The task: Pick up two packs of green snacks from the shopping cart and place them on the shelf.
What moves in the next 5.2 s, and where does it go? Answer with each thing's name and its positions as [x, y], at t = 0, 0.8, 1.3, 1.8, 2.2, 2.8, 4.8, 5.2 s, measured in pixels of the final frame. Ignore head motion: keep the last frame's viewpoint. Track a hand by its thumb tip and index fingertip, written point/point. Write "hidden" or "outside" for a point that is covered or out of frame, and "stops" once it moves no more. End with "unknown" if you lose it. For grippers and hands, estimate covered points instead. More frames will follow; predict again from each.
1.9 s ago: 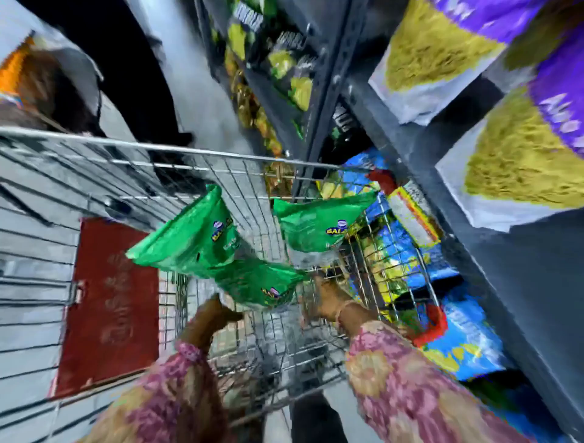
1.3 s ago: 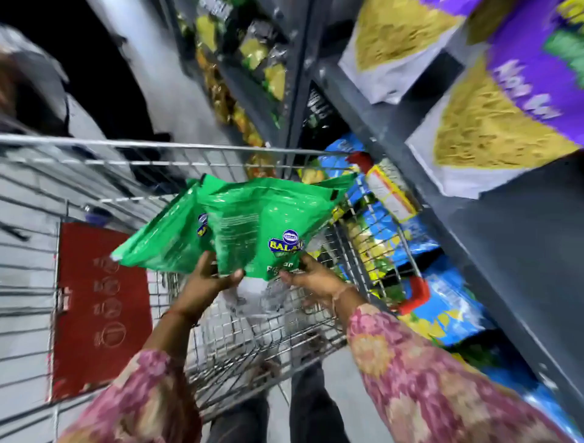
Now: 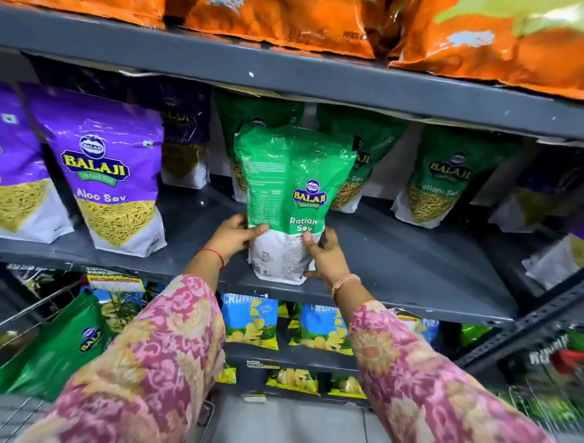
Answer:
green Balaji Ratlami Sev bag: [62, 352] [62, 352] [62, 352] [62, 352] [62, 352] [62, 357] [390, 208] [387, 217]
left hand: [265, 229]/[264, 218] [245, 261]/[239, 239] [258, 279]/[248, 252] [173, 323]/[151, 311] [99, 379]/[67, 401] [88, 392]/[61, 398] [390, 264]/[361, 255] [366, 274]/[332, 252]
right hand: [302, 233]/[311, 229] [276, 276]/[297, 250] [292, 272]/[301, 260] [184, 344]/[212, 310] [107, 376]/[123, 319] [104, 372]/[113, 347] [372, 276]/[387, 263] [373, 278]/[382, 258]

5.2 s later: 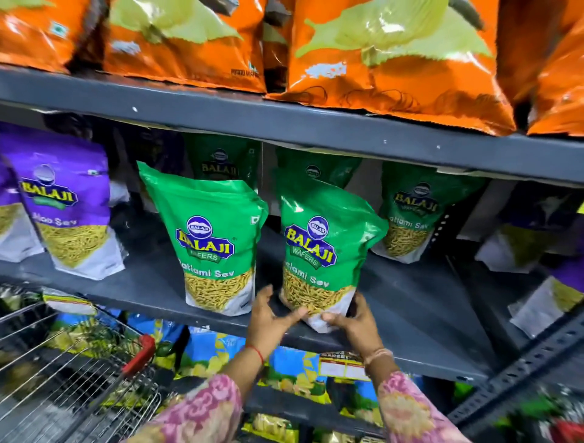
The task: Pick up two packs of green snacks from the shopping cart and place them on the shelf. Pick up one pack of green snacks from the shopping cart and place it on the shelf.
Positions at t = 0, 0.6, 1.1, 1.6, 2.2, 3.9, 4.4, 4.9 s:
green Balaji Ratlami Sev bag: outside outside outside outside outside [454, 282] [432, 266] [420, 263]
left hand: [307, 310]/[278, 283] [303, 318]/[278, 287] [176, 364]/[168, 356] outside outside [423, 323]/[400, 283] [427, 297]/[391, 280] [415, 324]/[374, 295]
right hand: [317, 314]/[333, 293] [336, 309]/[336, 301] [190, 375]/[217, 339] outside outside [458, 317]/[470, 315] [404, 330]/[441, 318] [406, 341]/[414, 319]

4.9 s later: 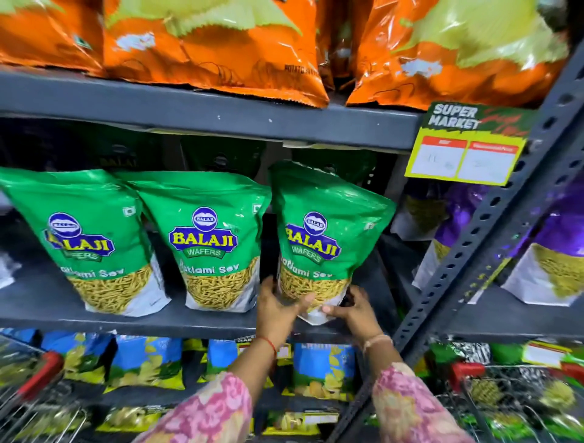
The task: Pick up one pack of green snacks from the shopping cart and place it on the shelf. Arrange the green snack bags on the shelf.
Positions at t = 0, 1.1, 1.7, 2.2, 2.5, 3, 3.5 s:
green Balaji Ratlami Sev bag: [87, 245] [87, 245] [29, 235] [17, 236] stops
green Balaji Ratlami Sev bag: [208, 239] [208, 239] [208, 239] [208, 239] [208, 239] [193, 245] [180, 245]
green Balaji Ratlami Sev bag: [321, 239] [333, 248] stops
left hand: [315, 296]/[283, 275] [112, 309]/[55, 291] [16, 301]/[52, 270] [36, 310]/[30, 274] [106, 321]/[125, 307] [180, 303]/[181, 269] [180, 332]/[160, 313]
right hand: [315, 314]/[326, 293] [100, 327]/[163, 287] [64, 302]/[100, 267] [48, 329]/[107, 291] [211, 301]/[240, 296] [202, 313]/[216, 290] [234, 333]/[282, 315]

